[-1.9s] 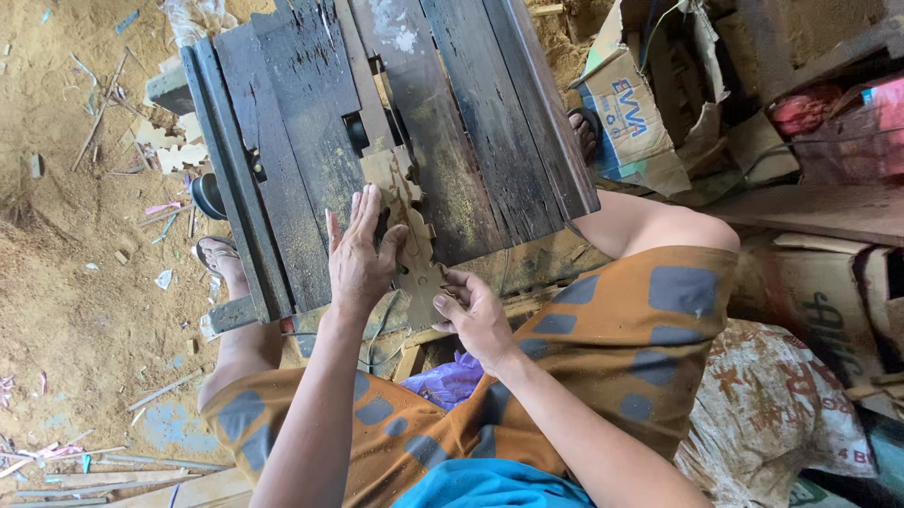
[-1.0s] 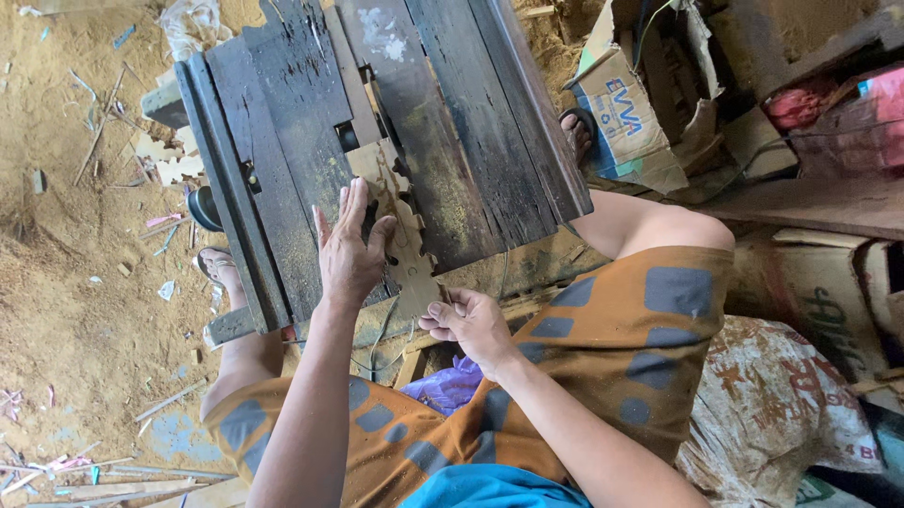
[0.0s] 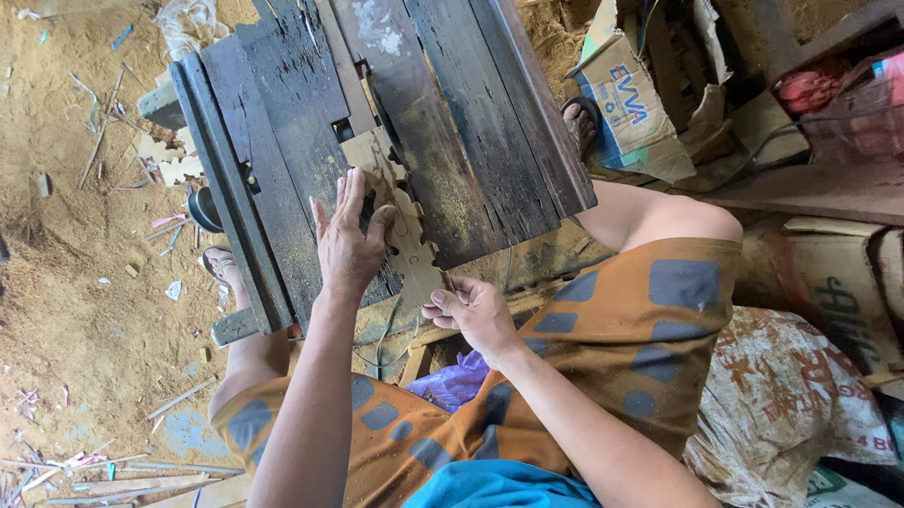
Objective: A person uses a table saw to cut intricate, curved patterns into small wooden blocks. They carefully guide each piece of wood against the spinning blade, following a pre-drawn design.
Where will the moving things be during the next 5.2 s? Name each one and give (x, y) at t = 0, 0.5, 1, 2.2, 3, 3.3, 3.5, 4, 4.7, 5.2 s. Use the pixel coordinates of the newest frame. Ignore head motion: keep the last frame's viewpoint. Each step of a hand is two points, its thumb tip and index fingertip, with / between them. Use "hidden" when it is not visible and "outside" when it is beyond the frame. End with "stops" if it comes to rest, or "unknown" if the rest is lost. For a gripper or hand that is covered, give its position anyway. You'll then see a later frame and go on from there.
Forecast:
carved notched wooden block: (395, 219) (395, 217) (396, 214) (366, 234) (426, 325) (417, 333) (395, 340) (391, 374) (466, 319) (457, 293)
left hand: (394, 205)/(358, 169) (393, 203)/(357, 166) (392, 198)/(356, 162) (362, 236)/(288, 198) (451, 386)/(445, 344) (448, 399)/(436, 357) (430, 412)/(436, 372) (409, 432)/(440, 390) (474, 377)/(457, 334) (488, 407)/(433, 319)
right hand: (430, 292)/(430, 285) (429, 288)/(431, 282) (428, 286)/(428, 282) (421, 318)/(429, 307) (468, 370)/(472, 322) (458, 382)/(459, 359) (443, 405)/(440, 388) (405, 460)/(415, 441) (472, 249)/(482, 211) (455, 213)/(469, 190)

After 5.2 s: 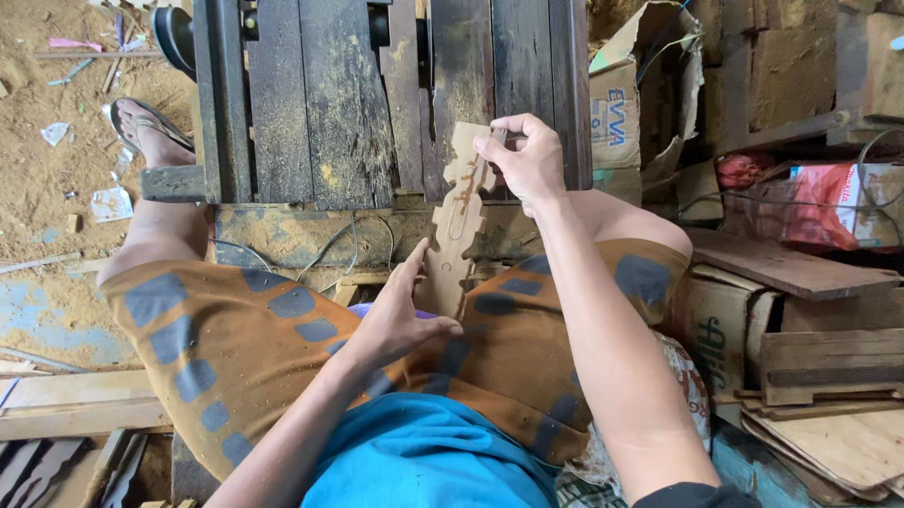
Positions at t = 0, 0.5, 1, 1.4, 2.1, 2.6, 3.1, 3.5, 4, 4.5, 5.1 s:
carved notched wooden block: (458, 219) (464, 219) (467, 218) (470, 198) (462, 178) (461, 173) (461, 170) stops
left hand: (460, 332)/(425, 238) (446, 319)/(427, 256) (447, 315)/(437, 277) (447, 296)/(441, 259) (451, 273)/(447, 242) (446, 270)/(447, 239) (441, 269)/(447, 237) (443, 268)/(447, 236) (441, 266)/(447, 234) (441, 265)/(447, 233) (450, 263)/(449, 230)
right hand: (480, 141)/(497, 127) (483, 137)/(497, 125) (479, 140)/(491, 126) (478, 124)/(493, 103) (459, 94)/(474, 75) (459, 90)/(473, 71) (459, 86)/(473, 68) (460, 85)/(473, 67) stops

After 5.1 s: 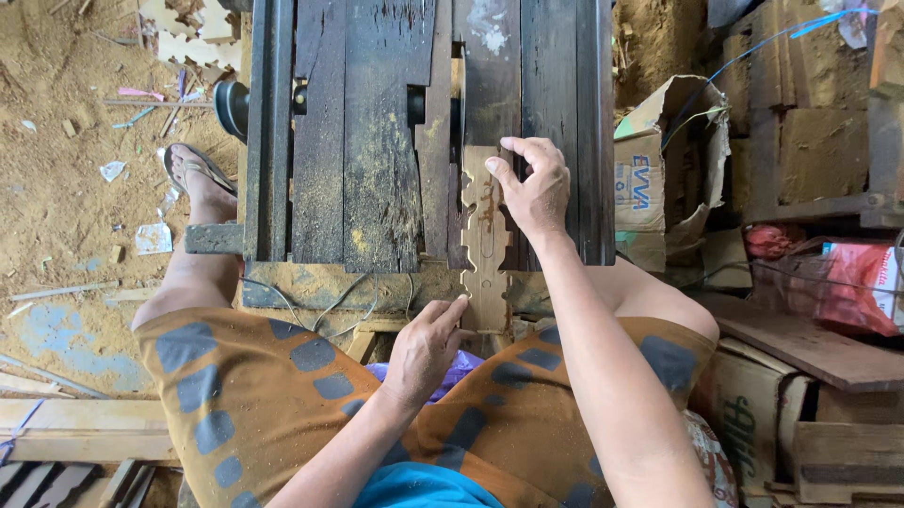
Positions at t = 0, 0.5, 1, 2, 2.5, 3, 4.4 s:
carved notched wooden block: (486, 237) (486, 237) (486, 233) (486, 226) (485, 217) (482, 209) (485, 199)
left hand: (468, 331)/(469, 299) (462, 331)/(469, 298) (460, 326)/(466, 294) (469, 319)/(469, 286) (467, 310)/(468, 279) (462, 303)/(464, 276) (467, 295)/(465, 268)
right hand: (487, 158)/(502, 143) (489, 157)/(502, 142) (488, 152)/(503, 138) (488, 146)/(502, 130) (487, 140)/(502, 129) (494, 155)/(500, 122) (493, 146)/(500, 112)

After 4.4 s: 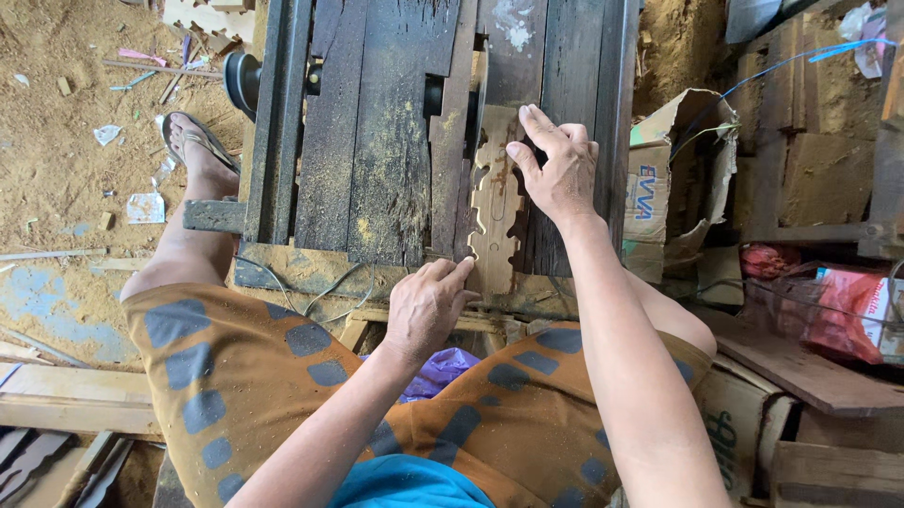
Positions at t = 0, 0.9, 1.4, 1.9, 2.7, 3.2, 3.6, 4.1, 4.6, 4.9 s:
carved notched wooden block: (497, 199) (497, 189) (499, 182) (501, 176) (503, 161) (503, 161) (502, 157) (502, 149) (503, 143) (533, 192)
left hand: (471, 295)/(471, 267) (471, 285)/(471, 256) (471, 279)/(471, 250) (478, 274)/(475, 243) (479, 259)/(477, 229) (478, 256)/(477, 227) (479, 255)/(476, 225) (477, 247)/(477, 216) (478, 241)/(477, 212) (476, 293)/(482, 266)
right hand: (510, 146)/(520, 112) (511, 136)/(520, 103) (523, 142)/(529, 111) (523, 188)/(522, 173) (526, 173)/(524, 156) (526, 171)/(525, 155) (524, 169)/(524, 153) (524, 161)/(524, 145) (526, 154)/(526, 140) (544, 219)/(551, 194)

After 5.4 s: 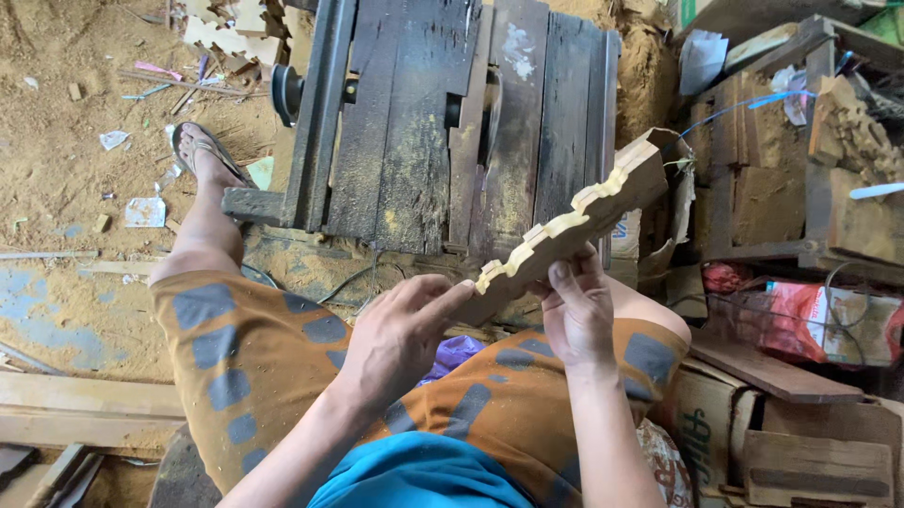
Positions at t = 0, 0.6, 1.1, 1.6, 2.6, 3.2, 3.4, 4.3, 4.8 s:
carved notched wooden block: (565, 236) (528, 298) (517, 327) (523, 339) (517, 348) (508, 322) (520, 326) (551, 358) (494, 294)
left hand: (451, 316)/(470, 286) (421, 354)/(397, 291) (419, 393)/(396, 308) (421, 394)/(401, 315) (399, 404)/(417, 323) (414, 372)/(371, 280) (418, 374)/(383, 284) (417, 364)/(397, 325) (421, 278)/(408, 222)
right hand: (559, 265)/(567, 243) (530, 325)/(543, 300) (504, 361)/(521, 328) (510, 375)/(518, 352) (510, 399)/(539, 394) (623, 331)/(612, 298) (634, 336)/(629, 305) (665, 388)/(661, 356) (555, 366)/(569, 321)

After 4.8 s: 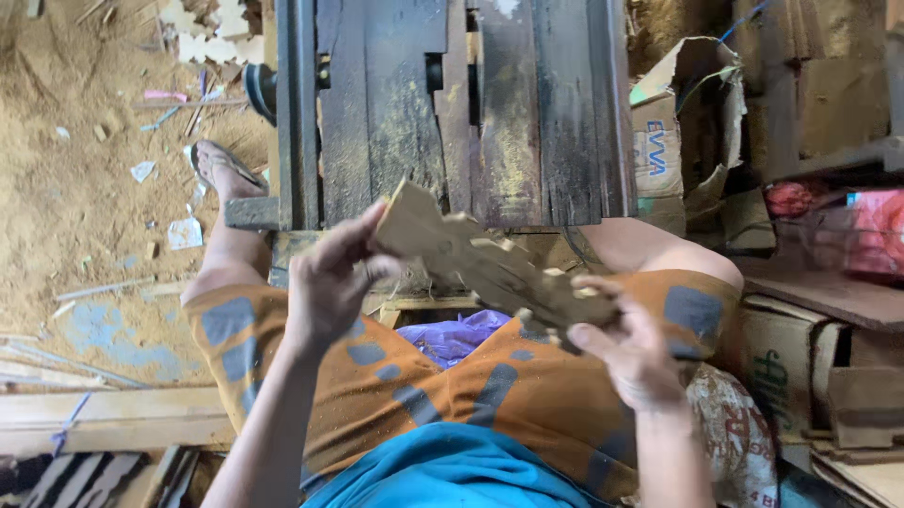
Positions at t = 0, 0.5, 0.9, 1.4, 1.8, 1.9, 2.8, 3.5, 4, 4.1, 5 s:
carved notched wooden block: (487, 268) (458, 202) (458, 179) (456, 179) (462, 170) (462, 168) (462, 156) stops
left hand: (402, 265)/(379, 207) (450, 177)/(414, 140) (457, 155)/(436, 126) (460, 155)/(444, 123) (460, 146)/(448, 115) (461, 144)/(448, 113) (463, 130)/(449, 99) (462, 125)/(449, 94) stops
right hand: (569, 335)/(580, 283) (478, 273)/(488, 263) (475, 247)/(467, 251) (467, 253)/(460, 257) (469, 242)/(461, 244) (470, 241)/(462, 243) (474, 226)/(466, 232) stops

